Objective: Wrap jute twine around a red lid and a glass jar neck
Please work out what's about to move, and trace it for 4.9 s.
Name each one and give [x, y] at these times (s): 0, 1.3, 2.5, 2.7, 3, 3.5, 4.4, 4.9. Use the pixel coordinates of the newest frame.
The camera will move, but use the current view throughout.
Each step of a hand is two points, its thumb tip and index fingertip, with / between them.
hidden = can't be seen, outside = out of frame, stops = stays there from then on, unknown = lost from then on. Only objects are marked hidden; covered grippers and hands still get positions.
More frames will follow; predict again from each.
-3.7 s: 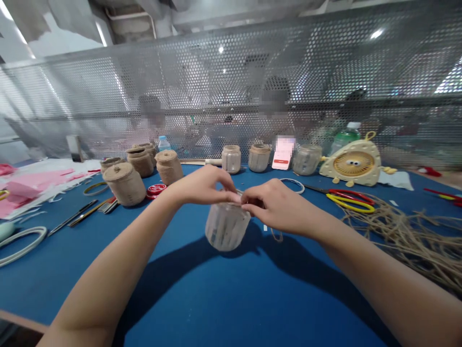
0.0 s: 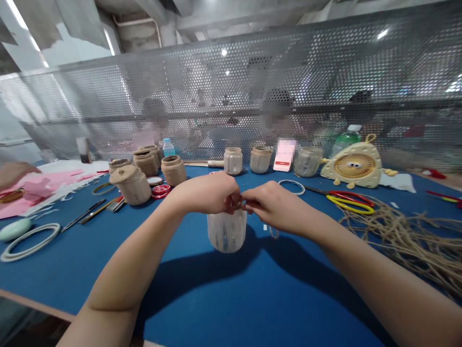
clear glass jar: [227, 227] [224, 228] [237, 226] stops
left hand: [231, 209]/[235, 211] [234, 213]/[232, 213] [239, 202]/[239, 205] [240, 202]/[238, 206] [237, 201]/[236, 206] [235, 201]/[232, 206] [248, 204]/[241, 206] [241, 208]/[237, 210]
right hand: [245, 205]/[241, 210] [246, 206]/[241, 213] [253, 200]/[248, 206] [252, 201]/[248, 208] [251, 201]/[247, 208] [253, 203]/[250, 203] [255, 204]/[253, 214] [255, 203]/[249, 204]

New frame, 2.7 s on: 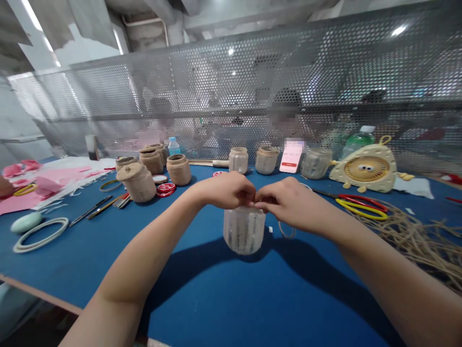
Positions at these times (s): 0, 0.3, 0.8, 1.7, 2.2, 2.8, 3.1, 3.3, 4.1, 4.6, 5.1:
clear glass jar: [243, 227] [243, 228] [243, 228] [243, 228] [242, 229] [241, 229] [241, 229] [241, 229] [240, 232] [236, 245] [238, 246]
jute twine strand: [254, 206] [253, 207] [253, 207] [255, 209] [254, 210] [253, 210] [253, 210] [253, 209] [257, 213] [251, 225] [256, 229]
left hand: [247, 203]/[244, 207] [243, 202]/[243, 207] [242, 202]/[239, 207] [256, 206]/[248, 208] [248, 210]/[244, 211] [245, 209]/[241, 211] [245, 209]/[241, 211] [245, 211]/[241, 212] [255, 212]/[245, 217] [251, 228]/[239, 230] [252, 231]/[241, 233]
right hand: [260, 202]/[255, 209] [258, 203]/[254, 209] [260, 204]/[257, 204] [263, 206]/[260, 216] [263, 205]/[257, 206] [263, 208]/[269, 218] [261, 207]/[266, 215] [260, 207]/[263, 213] [266, 208]/[261, 218] [256, 223]/[254, 230] [258, 230]/[254, 216]

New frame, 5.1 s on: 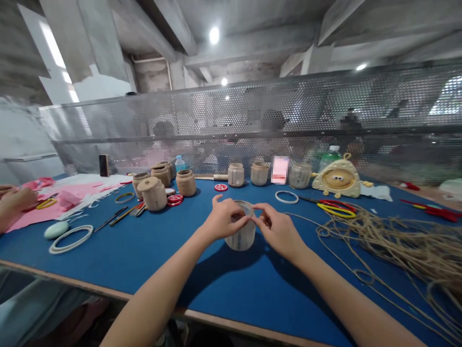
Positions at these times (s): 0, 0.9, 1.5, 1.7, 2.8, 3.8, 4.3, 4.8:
clear glass jar: [240, 230] [238, 231] [242, 237] [246, 248] [243, 255] stops
jute twine strand: [252, 218] [249, 222] [260, 216] [259, 224] [255, 237] stops
left hand: [249, 219]/[242, 222] [246, 224]/[233, 193] [243, 228]/[230, 203] [242, 238]/[233, 208] [232, 243]/[233, 213] stops
right hand: [253, 217]/[250, 209] [252, 226]/[255, 219] [266, 212]/[262, 217] [263, 219]/[260, 217] [259, 236]/[259, 238] [260, 236]/[257, 239] [260, 238]/[258, 241] [259, 233]/[260, 240]

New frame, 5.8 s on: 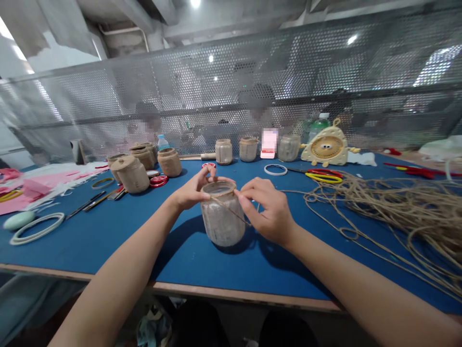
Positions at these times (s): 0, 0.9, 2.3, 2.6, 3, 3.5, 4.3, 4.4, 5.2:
left hand: [210, 199]/[212, 179] [209, 204]/[214, 182] [211, 205]/[215, 183] [212, 206]/[216, 184] [212, 203]/[215, 182] [210, 198]/[213, 181] [216, 206]/[216, 184] [216, 207]/[216, 183] [222, 198]/[216, 180]
right hand: [241, 195]/[238, 205] [239, 192]/[236, 192] [243, 197]/[238, 201] [242, 199]/[239, 204] [242, 193]/[240, 203] [239, 200]/[237, 205] [243, 195]/[241, 203] [248, 191]/[247, 201] [236, 200]/[240, 205]

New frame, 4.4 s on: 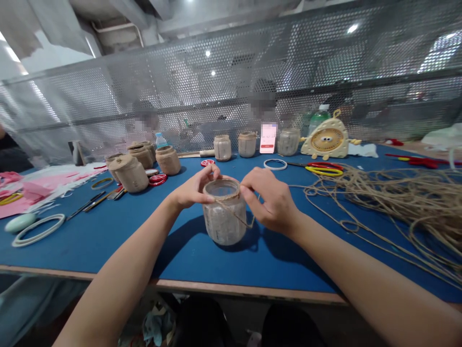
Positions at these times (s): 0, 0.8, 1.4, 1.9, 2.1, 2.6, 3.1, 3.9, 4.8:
left hand: [215, 203]/[214, 179] [220, 194]/[215, 176] [221, 196]/[216, 177] [220, 195]/[224, 178] [221, 195]/[227, 184] [229, 195]/[227, 198] [227, 188]/[236, 185] [220, 185]/[229, 186] [232, 189]/[214, 196]
right hand: [247, 186]/[246, 197] [235, 195]/[238, 201] [238, 190]/[244, 199] [235, 191]/[245, 199] [233, 192]/[243, 202] [233, 193]/[242, 202] [240, 190]/[244, 199] [242, 187]/[245, 196] [237, 189]/[241, 198]

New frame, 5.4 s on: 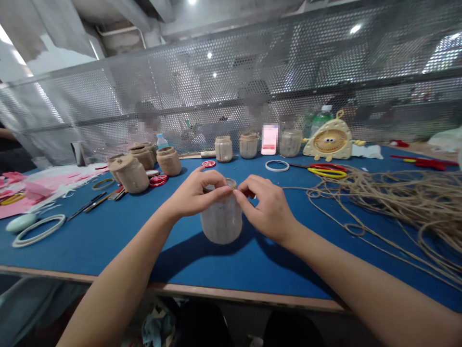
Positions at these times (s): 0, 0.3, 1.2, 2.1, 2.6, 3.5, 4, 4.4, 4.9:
clear glass jar: [221, 214] [221, 214] [225, 208] [232, 209] [231, 210] stops
left hand: [231, 188]/[222, 199] [230, 186]/[225, 199] [226, 179]/[222, 187] [230, 178]/[226, 189] [235, 181]/[231, 189] [233, 182]/[229, 191] [234, 185]/[227, 193] stops
right hand: [236, 191]/[241, 200] [236, 191]/[241, 201] [242, 185]/[243, 191] stops

